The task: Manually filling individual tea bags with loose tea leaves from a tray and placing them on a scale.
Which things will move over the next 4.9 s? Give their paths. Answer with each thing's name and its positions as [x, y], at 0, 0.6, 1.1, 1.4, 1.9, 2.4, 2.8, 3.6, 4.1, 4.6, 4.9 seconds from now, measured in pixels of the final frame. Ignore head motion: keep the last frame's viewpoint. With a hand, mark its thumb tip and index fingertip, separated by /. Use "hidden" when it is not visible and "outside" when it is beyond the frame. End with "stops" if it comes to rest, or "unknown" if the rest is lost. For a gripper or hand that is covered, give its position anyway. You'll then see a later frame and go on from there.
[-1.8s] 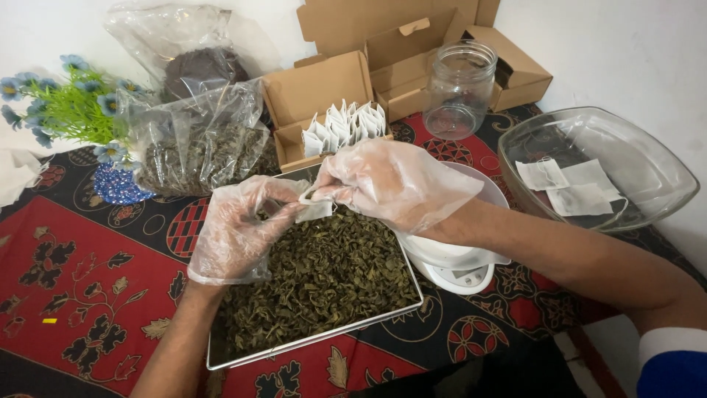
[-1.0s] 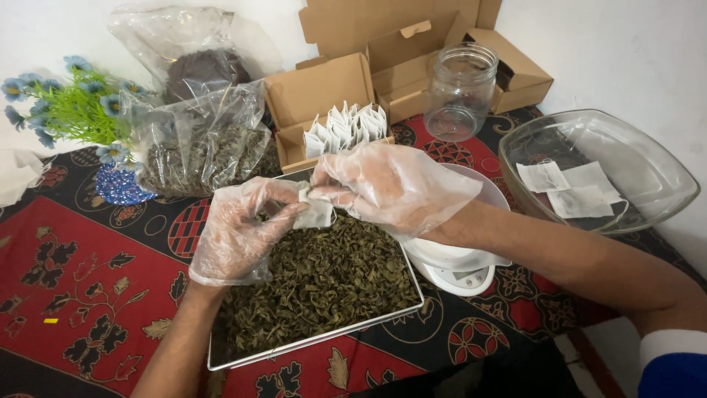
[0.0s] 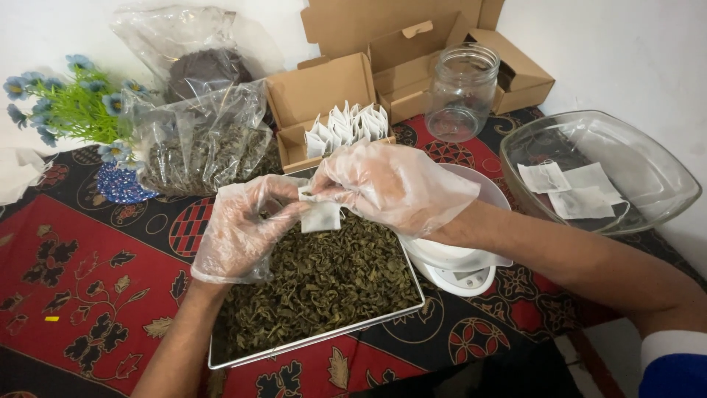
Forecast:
white paper tea bag: [319, 214] [317, 215] [315, 207] [309, 204] [314, 203] [314, 206] [313, 208] [314, 206] [311, 195] [313, 186] [314, 186]
left hand: [307, 202]/[309, 196] [307, 207]/[310, 204] [301, 198]/[303, 194] [296, 191]/[296, 188] [308, 196]/[306, 187] [301, 201]/[308, 196] [301, 205]/[307, 199] [310, 228]/[308, 212] [325, 217]/[320, 200] [324, 238]/[326, 230] [326, 242]/[329, 235]
right hand: [326, 192]/[325, 194] [324, 200]/[329, 203] [330, 190]/[307, 188] [330, 196]/[318, 187] [332, 185]/[324, 183] [335, 193]/[336, 199] [342, 179]/[320, 174] [340, 201]/[323, 188] [343, 191]/[335, 169] [335, 188]/[329, 161] [335, 185]/[330, 163]

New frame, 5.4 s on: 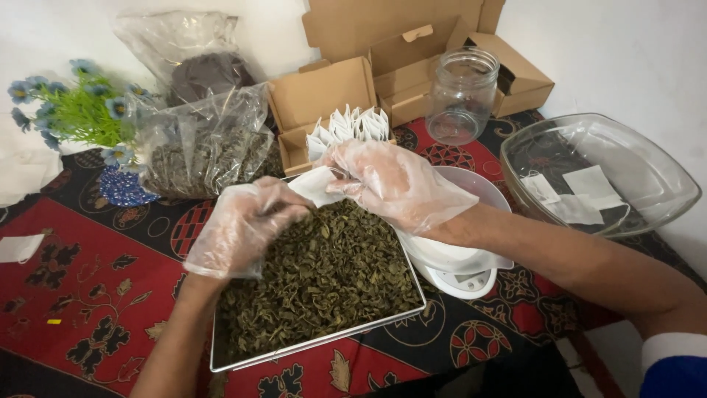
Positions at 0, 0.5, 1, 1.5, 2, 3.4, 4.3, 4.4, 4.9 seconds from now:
white paper tea bag: [314, 186] [317, 192] [316, 192] [315, 190] [315, 196] stops
left hand: [303, 212]/[305, 212] [286, 186]/[283, 182] [281, 188]/[298, 171] [301, 195]/[298, 187] [302, 197]/[302, 189] [309, 238]/[313, 228] [305, 239]/[333, 226] [314, 243]/[321, 232] [307, 218]/[309, 217]
right hand: [334, 184]/[331, 169] [341, 191]/[330, 173] [332, 195]/[331, 182] [331, 199]/[327, 184] [345, 203]/[335, 191] [330, 215]/[332, 193] [338, 207]/[336, 207] [338, 210]/[334, 200] [329, 208]/[341, 193]

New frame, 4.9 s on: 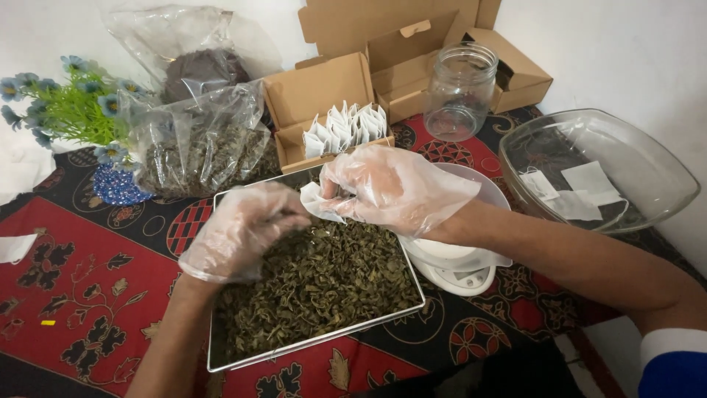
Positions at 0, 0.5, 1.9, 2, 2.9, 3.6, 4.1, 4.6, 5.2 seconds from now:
white paper tea bag: [317, 201] [319, 206] [308, 205] [311, 208] [310, 201] [311, 202] [321, 204] [326, 209] [303, 213]
left hand: [306, 219]/[308, 217] [282, 194]/[298, 190] [290, 208]/[287, 198] [290, 209]/[291, 207] [315, 240]/[322, 246] [287, 198]/[283, 184] [295, 203]/[295, 190] [300, 206]/[301, 189] [291, 216]/[290, 207]
right hand: [329, 209]/[341, 193] [328, 214]/[336, 200] [345, 220]/[334, 211] [347, 218]/[334, 212] [346, 209]/[331, 194] [328, 199]/[338, 203] [347, 197]/[345, 206] [331, 205]/[341, 210] [323, 220]/[325, 213]

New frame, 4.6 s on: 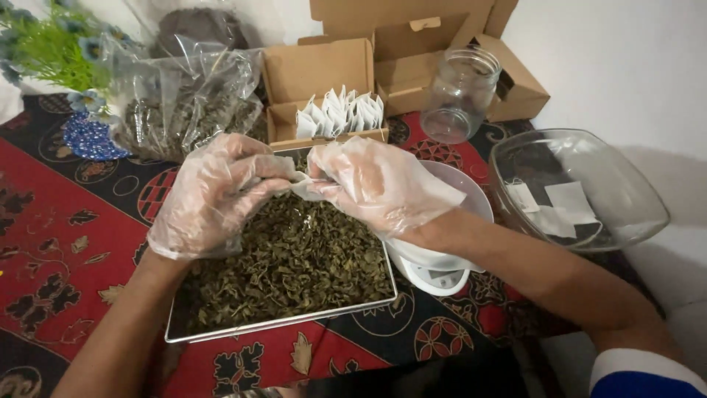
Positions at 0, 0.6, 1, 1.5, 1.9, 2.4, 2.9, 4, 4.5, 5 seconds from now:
white paper tea bag: [308, 189] [284, 190] [286, 179] [287, 183] [289, 184] [283, 182] [278, 183] [294, 177] [289, 170] [293, 159]
left hand: [282, 183]/[285, 165] [270, 192]/[271, 183] [270, 174]/[273, 168] [276, 173]/[279, 169] [277, 169]/[276, 170] [267, 170]/[273, 172] [271, 174]/[276, 175] [289, 187]/[293, 180] [294, 193]/[304, 173] [294, 213]/[303, 206]
right hand: [314, 185]/[325, 192] [304, 200]/[307, 192] [325, 199]/[318, 171] [349, 195]/[318, 170] [334, 180]/[308, 156] [330, 178]/[297, 164] [319, 191]/[312, 172] [319, 173]/[329, 180] [314, 172]/[301, 154] [319, 162]/[323, 152]

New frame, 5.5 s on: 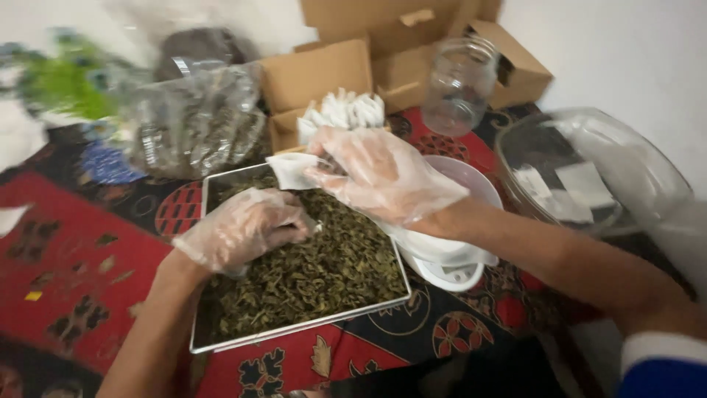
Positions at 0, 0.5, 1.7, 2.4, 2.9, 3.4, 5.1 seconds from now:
white paper tea bag: [293, 170] [277, 173] [301, 179] [289, 192] [285, 176] [280, 183] [292, 179]
left hand: [303, 236]/[305, 235] [295, 228]/[291, 231] [275, 182]/[281, 173] [281, 187]/[269, 159] [270, 175]/[269, 168] [261, 175]/[267, 176] [241, 176]/[269, 170]
right hand: [316, 172]/[319, 158] [311, 184]/[341, 179] [335, 193]/[343, 185] [315, 194]/[309, 186] [306, 175]/[297, 166] [305, 179]/[280, 180] [338, 164]/[322, 155]

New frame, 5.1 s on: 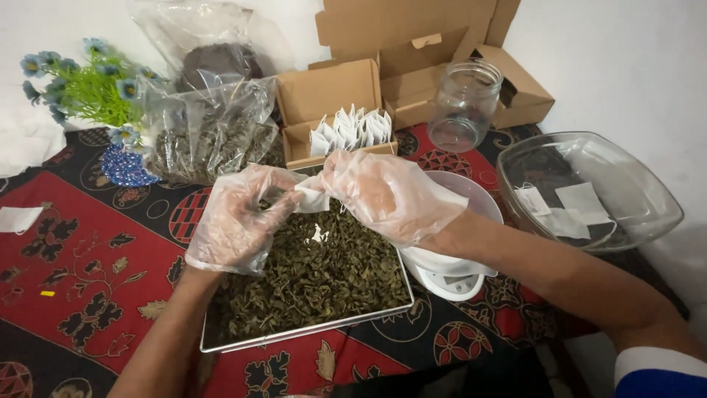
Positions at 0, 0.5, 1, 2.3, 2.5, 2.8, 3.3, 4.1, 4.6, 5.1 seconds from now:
white paper tea bag: [312, 197] [312, 205] [314, 206] [307, 199] [317, 199] [323, 219] [320, 224] [328, 227] stops
left hand: [266, 192]/[290, 188] [318, 225]/[315, 208] [316, 215]/[313, 204] [308, 251]/[309, 250] [304, 238]/[304, 234] [292, 204]/[293, 196] [304, 214]/[302, 210] [312, 218]/[316, 209] [312, 217]/[315, 212] [313, 220]/[315, 216]
right hand: [355, 186]/[340, 177] [324, 206]/[335, 211] [331, 203]/[328, 199] [326, 206]/[324, 189] [332, 210]/[329, 189] [346, 209]/[343, 193] [325, 224]/[331, 210] [330, 235]/[332, 215] [329, 230]/[331, 213] [321, 221]/[320, 208]

